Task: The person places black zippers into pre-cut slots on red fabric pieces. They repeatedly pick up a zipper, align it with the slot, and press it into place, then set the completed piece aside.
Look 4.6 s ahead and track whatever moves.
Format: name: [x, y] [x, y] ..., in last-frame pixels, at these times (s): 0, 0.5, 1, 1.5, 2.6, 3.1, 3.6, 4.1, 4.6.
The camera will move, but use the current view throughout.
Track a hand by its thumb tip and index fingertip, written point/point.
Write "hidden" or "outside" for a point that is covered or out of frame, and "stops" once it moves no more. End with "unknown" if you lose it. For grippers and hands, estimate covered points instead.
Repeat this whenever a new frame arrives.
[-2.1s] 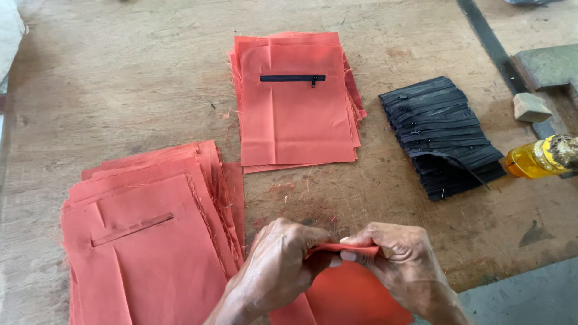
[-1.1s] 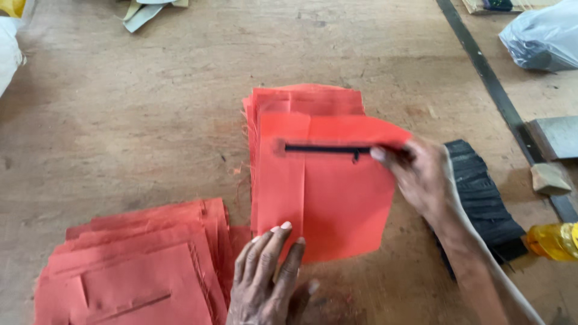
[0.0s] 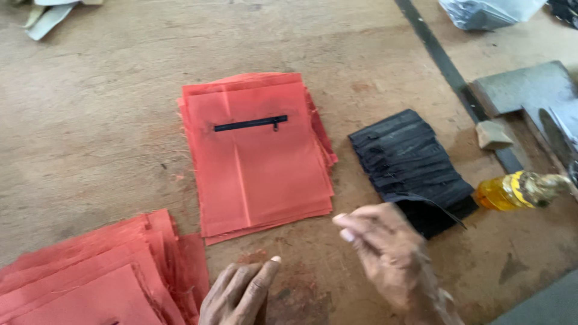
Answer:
black zipper: hidden [386, 238] [358, 271] [306, 293] [294, 241] [298, 249] [280, 292] [298, 314] [301, 311]
left hand: [266, 286]/[271, 257] [387, 285]/[387, 256] [358, 272]/[368, 258] [308, 290]/[315, 284] [297, 265]/[294, 247] [301, 266]/[296, 256] outside/[303, 320] outside/[317, 316] [316, 321]/[313, 307]
right hand: [344, 232]/[338, 216] [388, 246]/[390, 231] [369, 255]/[373, 222] [419, 232]/[468, 180] [320, 245]/[315, 235] [325, 250]/[319, 242] [326, 302]/[323, 290] [339, 308]/[340, 294] [342, 302]/[346, 278]

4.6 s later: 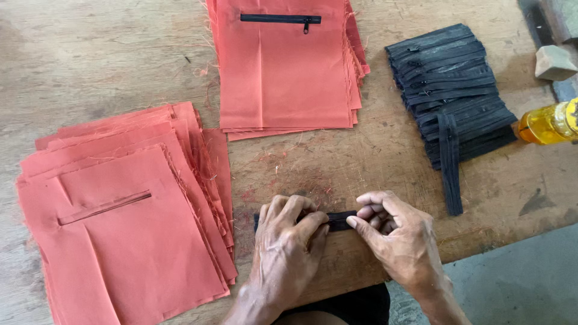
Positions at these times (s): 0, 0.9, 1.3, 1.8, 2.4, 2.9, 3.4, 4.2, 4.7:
red fabric panel with slot: [119, 237] [119, 237] [119, 237] [126, 242] [180, 252] [280, 282] [326, 305] [316, 285] [315, 281]
black zipper: [312, 222] [308, 232] [312, 233] [305, 232] stops
left hand: [326, 230]/[324, 217] [305, 241]/[304, 227] [239, 231]/[228, 217] [201, 221]/[196, 221] [258, 267]/[240, 252] [245, 282]/[234, 283] [265, 297]/[274, 295] [243, 273]/[249, 272] [240, 276]/[247, 272]
right hand: [352, 221]/[358, 202] [366, 224]/[368, 208] [329, 231]/[330, 216] [250, 242]/[233, 212] [268, 214]/[248, 188] [373, 247]/[373, 226] [400, 269]/[399, 257] [373, 247]/[371, 236] [371, 246]/[373, 235]

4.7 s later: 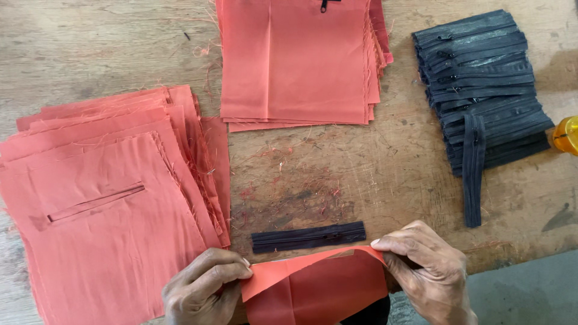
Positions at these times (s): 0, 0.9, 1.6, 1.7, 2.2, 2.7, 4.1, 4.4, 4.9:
red fabric panel with slot: [314, 289] [317, 287] [314, 284] [315, 282] [314, 279] [314, 275] [313, 260] [309, 260] [305, 261]
left hand: [236, 271]/[243, 270] [253, 267]/[250, 265] [245, 265]/[241, 264] [240, 264]/[237, 264] [231, 264]/[231, 265] [234, 260]/[231, 258] [256, 245]/[232, 229] [258, 245]/[236, 227] [263, 245]/[237, 215]
right hand: [375, 250]/[378, 239] [385, 246]/[390, 234] [380, 251]/[382, 239] [376, 253]/[380, 240] [371, 249]/[376, 239] [374, 238]/[379, 229] [377, 226]/[390, 217] [342, 243]/[338, 232] [333, 242]/[329, 231]

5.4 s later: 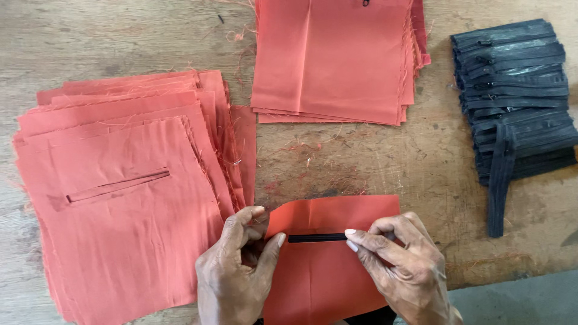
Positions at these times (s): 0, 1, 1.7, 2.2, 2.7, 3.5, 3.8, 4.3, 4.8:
left hand: [280, 236]/[257, 209] [274, 250]/[291, 226] [311, 256]/[326, 233] [334, 250]/[345, 229] [290, 242]/[290, 230] [285, 249]/[316, 227] [296, 238]/[299, 222] [308, 225]/[303, 224] [269, 216]/[275, 208]
right hand: [351, 242]/[352, 229] [326, 247]/[317, 232] [374, 239]/[373, 222] [358, 244]/[356, 230] [373, 245]/[373, 228] [380, 243]/[380, 226] stops

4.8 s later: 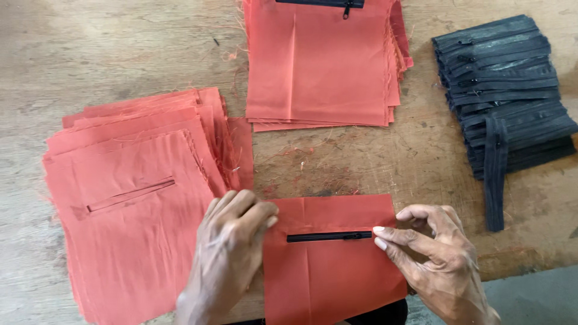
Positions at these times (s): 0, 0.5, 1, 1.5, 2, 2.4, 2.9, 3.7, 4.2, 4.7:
red fabric panel with slot: [332, 261] [330, 261] [332, 262] [330, 261] [366, 266] [362, 262] [370, 254] [361, 216] [330, 60] [319, 52]
black zipper: [330, 237] [330, 236] [329, 236] [329, 235] [362, 231] [350, 230] [364, 216] [362, 175] [334, 18] [320, 11]
left hand: [271, 220]/[277, 212] [292, 249]/[296, 229] [330, 254]/[339, 234] [275, 253]/[278, 221] [324, 242]/[326, 229] [343, 237]/[340, 222] [337, 227]/[335, 217] [303, 184]/[285, 156] [327, 194]/[310, 157] [326, 198]/[313, 166]
right hand: [381, 243]/[378, 227] [377, 242]/[375, 226] [370, 246]/[365, 229] [390, 237]/[392, 214] [389, 256]/[396, 200] [368, 233]/[363, 214] [397, 209]/[396, 197] [425, 181]/[424, 170] [391, 14]/outside [293, 54]/outside

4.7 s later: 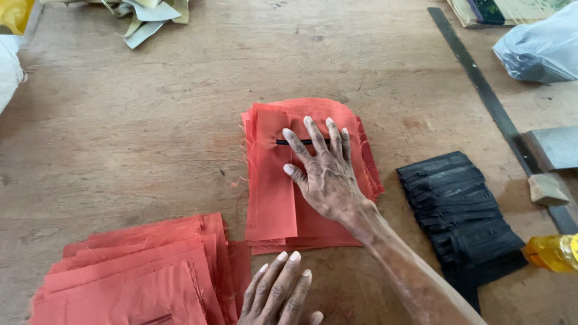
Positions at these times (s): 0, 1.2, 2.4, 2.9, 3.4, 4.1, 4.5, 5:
black zipper: [466, 280] [452, 312] outside outside outside outside outside outside
pile of black zippers: [458, 219] [439, 228] [451, 271] stops
left hand: [318, 307]/[303, 272] [456, 236]/[450, 191] outside/[460, 323] outside outside outside outside outside
right hand: [283, 168]/[284, 129] [429, 312]/[445, 309] outside outside outside/[375, 319] outside outside outside

